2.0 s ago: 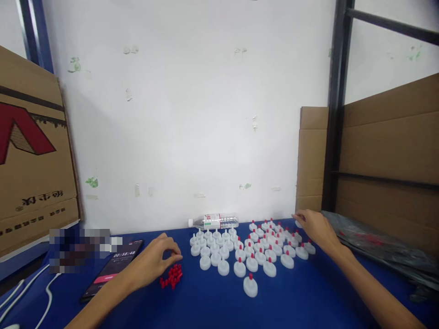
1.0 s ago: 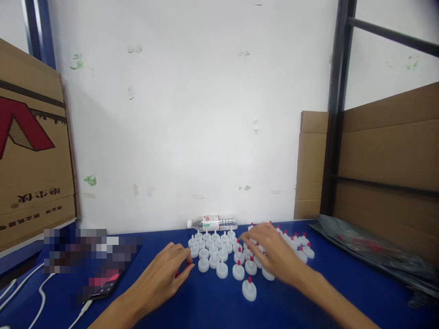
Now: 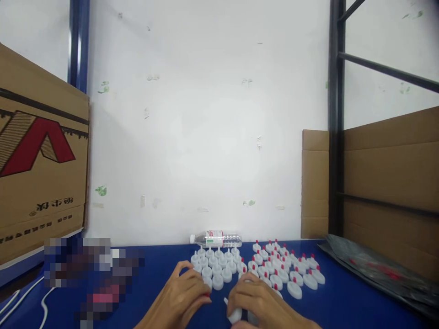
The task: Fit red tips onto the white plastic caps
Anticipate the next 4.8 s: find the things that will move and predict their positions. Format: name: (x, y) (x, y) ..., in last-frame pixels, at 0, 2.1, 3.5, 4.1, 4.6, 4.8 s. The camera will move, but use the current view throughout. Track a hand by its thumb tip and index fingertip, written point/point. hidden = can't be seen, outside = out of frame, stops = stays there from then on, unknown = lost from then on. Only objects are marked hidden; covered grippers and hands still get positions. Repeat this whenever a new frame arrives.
white plastic cap: (234, 313) (227, 318) (238, 255) hidden hidden hidden
small red tip: (208, 295) (229, 324) hidden hidden hidden hidden
left hand: (210, 293)/(213, 297) (209, 294)/(216, 281) (185, 288)/(187, 296) (203, 281)/(207, 285) (201, 282)/(213, 280) (205, 287)/(214, 286)
right hand: outside/(229, 319) (235, 321)/(226, 310) (238, 251)/(239, 266) (220, 288)/(214, 281) (223, 285)/(221, 288) (222, 289)/(221, 290)

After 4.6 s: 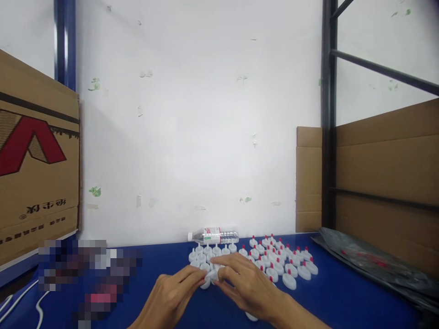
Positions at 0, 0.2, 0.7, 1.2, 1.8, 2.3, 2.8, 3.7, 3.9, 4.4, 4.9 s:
white plastic cap: (213, 275) (214, 277) (213, 286) (204, 302) (240, 241) (246, 243) hidden hidden hidden hidden hidden
white plastic cap: (225, 270) (225, 270) (225, 270) (225, 270) (225, 270) (225, 270) (225, 270) (229, 266) (230, 265) (217, 283) (216, 285)
small red tip: (206, 272) (205, 277) (204, 291) (202, 314) (239, 234) hidden hidden hidden hidden hidden hidden
left hand: (199, 279)/(210, 277) (202, 283)/(212, 282) (209, 300)/(216, 267) outside/(221, 309) (180, 267)/(181, 274) (174, 277)/(177, 284) (178, 279)/(177, 287) (183, 273)/(183, 279) (187, 272)/(189, 277) (204, 279)/(210, 281) (212, 284)/(210, 290)
right hand: (220, 281)/(218, 284) (219, 285)/(218, 286) (219, 287)/(214, 294) (207, 310)/(203, 308) (241, 238)/(240, 238) (253, 239)/(249, 244) (251, 243)/(246, 245) unknown

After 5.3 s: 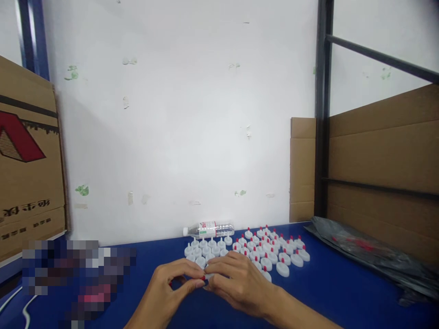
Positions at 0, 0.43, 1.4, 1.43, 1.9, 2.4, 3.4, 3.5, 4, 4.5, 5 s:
white plastic cap: (209, 276) (209, 276) (201, 295) (202, 294) (234, 221) (242, 234) hidden hidden hidden hidden hidden
white plastic cap: (228, 240) (228, 240) (228, 240) (228, 240) (228, 240) (228, 240) (227, 236) (225, 230) (201, 258) (196, 251) (193, 249)
small red tip: (203, 278) (204, 282) (226, 228) (226, 227) (231, 213) hidden hidden hidden hidden hidden hidden
small red tip: hidden hidden hidden hidden hidden hidden hidden hidden (195, 262) (186, 250) hidden
left hand: (204, 278)/(205, 284) (206, 285)/(203, 262) (213, 319)/(215, 320) (212, 312)/(214, 312) (178, 270)/(178, 275) (180, 276)/(179, 279) (190, 262)/(191, 270) (191, 263)/(192, 269) (195, 261)/(197, 262) (186, 252)/(189, 250) (188, 250)/(190, 260)
right hand: (209, 285)/(209, 286) (212, 289)/(209, 291) (206, 304)/(197, 308) (205, 298)/(197, 303) (229, 215)/(230, 216) (240, 229)/(241, 222) (227, 236)/(226, 237) (220, 233)/(225, 232) (202, 269)/(195, 257) (197, 265)/(191, 252) (193, 258)/(180, 248)

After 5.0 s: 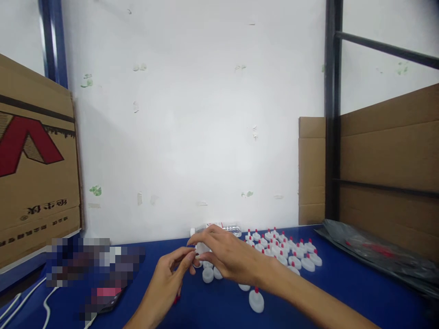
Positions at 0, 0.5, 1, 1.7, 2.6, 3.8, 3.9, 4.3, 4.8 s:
white plastic cap: (202, 249) (192, 259) (215, 246) (229, 268) hidden hidden hidden hidden hidden
left hand: (196, 249)/(198, 259) (189, 248)/(186, 271) (182, 256)/(181, 267) (181, 266)/(181, 273) (185, 278)/(186, 284) (194, 271)/(199, 275) (196, 269)/(205, 273) (206, 267)/(209, 269) (207, 264)/(209, 269)
right hand: (201, 257)/(188, 247) (199, 258)/(184, 258) (211, 252)/(216, 257) (224, 267)/(217, 263) (218, 282)/(213, 269) (220, 301)/(219, 282) (221, 295)/(219, 279) (216, 290)/(205, 263) (212, 285)/(207, 263)

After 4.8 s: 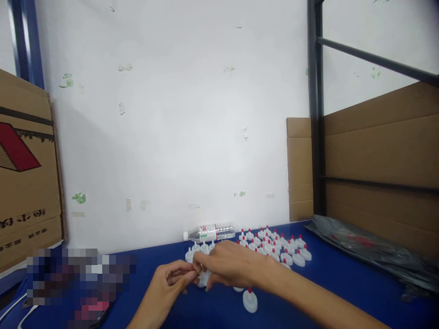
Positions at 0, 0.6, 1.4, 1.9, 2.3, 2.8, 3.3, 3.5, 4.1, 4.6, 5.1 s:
white plastic cap: (204, 277) (196, 281) (191, 270) (191, 271) (197, 284) (197, 289) (197, 290) (197, 289) (198, 278) (197, 271) hidden
small red tip: hidden hidden hidden (185, 257) (193, 268) (193, 272) (194, 272) (193, 272) (193, 264) hidden hidden
left hand: (200, 269)/(202, 273) (194, 271)/(193, 272) (195, 274)/(194, 243) (183, 275)/(189, 241) (193, 284)/(200, 258) (196, 292)/(200, 262) (197, 296)/(196, 250) (201, 291)/(193, 248) (194, 280)/(194, 245) (188, 277)/(200, 252) (181, 266)/(186, 272)
right hand: (206, 290)/(201, 267) (208, 263)/(196, 278) (198, 273)/(192, 271) (192, 287)/(188, 245) (193, 304)/(190, 266) (194, 306)/(186, 259) (194, 310)/(186, 272) (193, 305)/(186, 270) (192, 304)/(184, 264) (192, 273)/(195, 268) (285, 216)/(286, 220)

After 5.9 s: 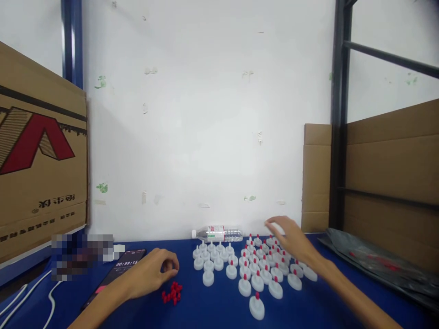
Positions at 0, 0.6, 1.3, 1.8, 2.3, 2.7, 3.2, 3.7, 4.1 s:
white plastic cap: (209, 278) (209, 278) (198, 294) (202, 305) (207, 321) (211, 317) (213, 314) hidden hidden
small red tip: hidden hidden hidden hidden hidden (205, 300) (203, 310) hidden hidden
left hand: (177, 268)/(179, 274) (175, 281)/(178, 282) (179, 282)/(178, 288) (182, 286)/(181, 290) (195, 270)/(193, 279) (210, 296)/(210, 303) (203, 313)/(212, 290) outside outside/(219, 314)
right hand: (268, 225)/(266, 225) (205, 296)/(201, 264) outside/(197, 297) outside/(195, 302) outside/(200, 321) outside/(207, 320) (209, 327)/(203, 327) unknown

